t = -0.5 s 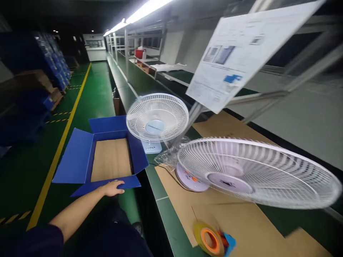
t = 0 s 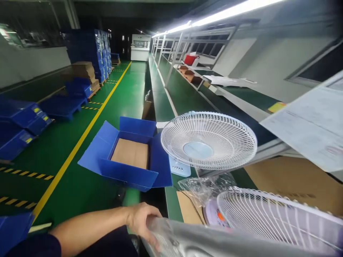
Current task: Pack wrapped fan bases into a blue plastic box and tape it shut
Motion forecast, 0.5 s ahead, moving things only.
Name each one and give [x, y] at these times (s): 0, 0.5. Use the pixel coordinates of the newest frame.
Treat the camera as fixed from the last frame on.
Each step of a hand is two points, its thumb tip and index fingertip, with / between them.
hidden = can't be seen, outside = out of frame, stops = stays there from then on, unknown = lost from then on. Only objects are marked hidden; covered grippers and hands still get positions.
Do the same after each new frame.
wrapped white fan base: [214, 243] [123, 155]
left hand: outside/[160, 225] [109, 159]/[109, 154]

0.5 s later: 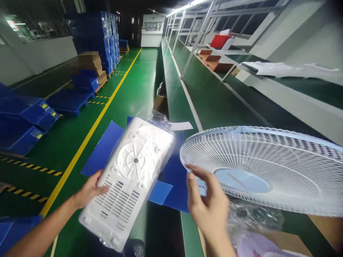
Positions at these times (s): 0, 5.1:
wrapped white fan base: [129, 178] [150, 165]
left hand: [109, 188]/[111, 174] [132, 148]/[129, 146]
right hand: [187, 171]/[186, 162] [156, 204]/[152, 203]

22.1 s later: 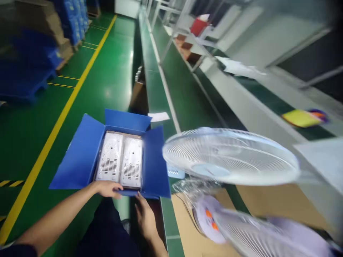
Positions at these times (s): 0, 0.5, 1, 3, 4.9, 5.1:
plain cardboard sheet: hidden outside outside hidden [122, 155] [122, 154]
right hand: [137, 204]/[134, 196] outside outside outside [141, 186]/[136, 188] [140, 183]/[136, 186]

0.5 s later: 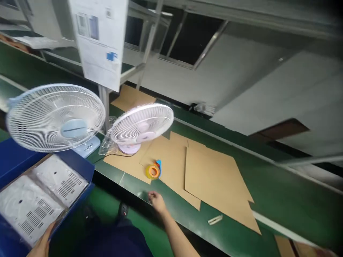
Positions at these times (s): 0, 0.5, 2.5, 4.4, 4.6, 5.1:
plain cardboard sheet: [214, 178] [227, 179] outside [38, 195] [40, 194] [18, 182]
right hand: [148, 193]/[149, 195] [192, 188]/[190, 189] [66, 199]/[87, 182] [72, 191]/[70, 198] [70, 191]/[69, 197] [73, 184]/[71, 181]

